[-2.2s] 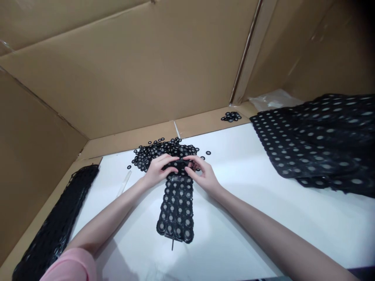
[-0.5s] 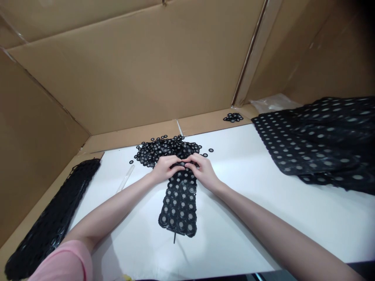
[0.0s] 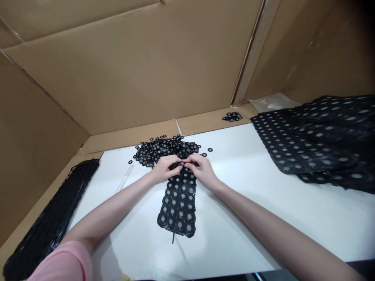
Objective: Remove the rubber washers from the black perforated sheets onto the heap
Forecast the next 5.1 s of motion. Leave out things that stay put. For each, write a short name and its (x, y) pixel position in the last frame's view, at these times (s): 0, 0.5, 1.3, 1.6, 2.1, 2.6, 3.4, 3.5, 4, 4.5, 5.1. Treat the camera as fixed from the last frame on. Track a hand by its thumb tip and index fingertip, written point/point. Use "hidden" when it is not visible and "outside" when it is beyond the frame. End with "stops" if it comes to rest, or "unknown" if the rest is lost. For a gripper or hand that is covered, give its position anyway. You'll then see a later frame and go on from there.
left hand: (181, 167)/(184, 165) (181, 164)/(183, 160) (179, 158)/(179, 161) (178, 159)/(179, 162) (173, 153)/(175, 154) (160, 138)/(162, 136) (183, 177)/(186, 155) (184, 177)/(186, 156) (181, 168)/(182, 165) (180, 166)/(181, 163) (179, 166)/(182, 169)
right hand: (186, 163)/(184, 165) (184, 164)/(183, 160) (180, 167)/(182, 159) (183, 166)/(184, 156) (182, 169)/(180, 161) (185, 163)/(185, 156) (192, 157)/(192, 151) (192, 157)/(192, 151) (185, 167)/(185, 157) stops

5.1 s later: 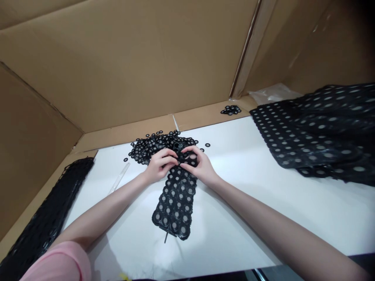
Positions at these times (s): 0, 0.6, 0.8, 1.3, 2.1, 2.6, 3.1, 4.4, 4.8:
left hand: (174, 163)/(178, 166) (175, 162)/(178, 165) (176, 165)/(179, 167) (174, 163)/(178, 164) (172, 165)/(180, 167) (169, 169)/(183, 168) (170, 168)/(181, 166) (171, 169)/(181, 170) (168, 171)/(181, 170)

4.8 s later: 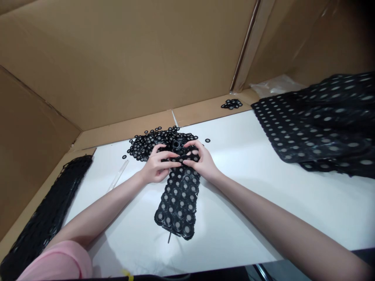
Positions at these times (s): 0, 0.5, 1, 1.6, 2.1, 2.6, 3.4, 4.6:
white craft knife: (118, 176) (118, 176) (120, 175) (123, 173) (156, 162) (157, 163) (156, 162) (151, 161)
left hand: (167, 167)/(180, 167) (168, 164)/(178, 164) (124, 165)/(121, 159) (136, 160)/(140, 158) (172, 151)/(172, 165) (175, 154)/(172, 167) (174, 154)/(172, 168) (169, 152)/(167, 166)

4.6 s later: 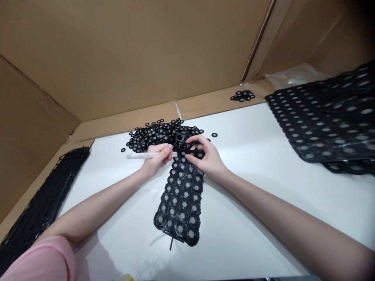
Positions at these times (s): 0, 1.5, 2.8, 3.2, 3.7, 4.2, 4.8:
white craft knife: (151, 155) (155, 160) (128, 167) (124, 170) (119, 173) stops
left hand: (171, 145)/(168, 161) (176, 152)/(168, 168) (137, 155)/(139, 153) (126, 162)/(136, 156) (181, 158)/(179, 152) (181, 159)/(179, 153) (182, 160)/(177, 156)
right hand: (188, 156)/(188, 144) (188, 155)/(187, 145) (188, 158)/(188, 144) (187, 161)/(186, 143) (183, 160)/(183, 151) (182, 158)/(183, 155) (182, 157)/(182, 158)

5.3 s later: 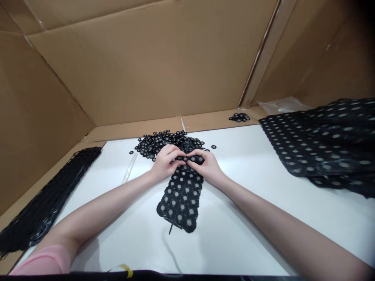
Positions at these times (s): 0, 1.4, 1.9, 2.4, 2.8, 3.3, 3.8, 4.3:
black perforated rubber strip: (183, 190) (181, 191) (181, 191) (181, 190) (184, 184) stops
left hand: (185, 161)/(186, 157) (189, 161)/(192, 161) (176, 144)/(179, 147) (162, 136)/(164, 134) (186, 164)/(188, 150) (187, 165)/(186, 155) (187, 164)/(185, 156) (186, 159)/(183, 160)
right hand: (188, 160)/(186, 159) (184, 164)/(186, 166) (179, 164)/(178, 156) (187, 160)/(192, 138) (187, 159)/(187, 152) (187, 160)/(186, 158) (187, 162)/(185, 161) (184, 163)/(185, 163)

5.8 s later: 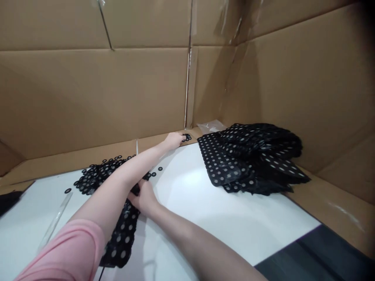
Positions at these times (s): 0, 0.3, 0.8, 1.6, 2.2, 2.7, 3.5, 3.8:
black perforated rubber strip: (124, 223) (130, 227) (120, 222) (117, 232) (118, 236) (120, 223) (131, 219) (134, 221)
black rubber washer with mesh centre: hidden hidden (163, 157) (73, 224) (64, 236) (141, 171) (183, 134) (185, 134)
left hand: (183, 141)/(185, 141) (185, 140)/(187, 142) (161, 159)/(162, 158) (69, 231)/(79, 212) (65, 245)/(70, 230) (141, 175)/(144, 170) (186, 136)/(185, 133) (187, 135)/(185, 133)
right hand: (127, 192)/(126, 183) (127, 194)/(124, 192) (125, 192)/(125, 183) (122, 195)/(125, 186) (123, 194)/(124, 186) (124, 192)/(125, 184) (128, 195)/(125, 189) (126, 196)/(137, 195)

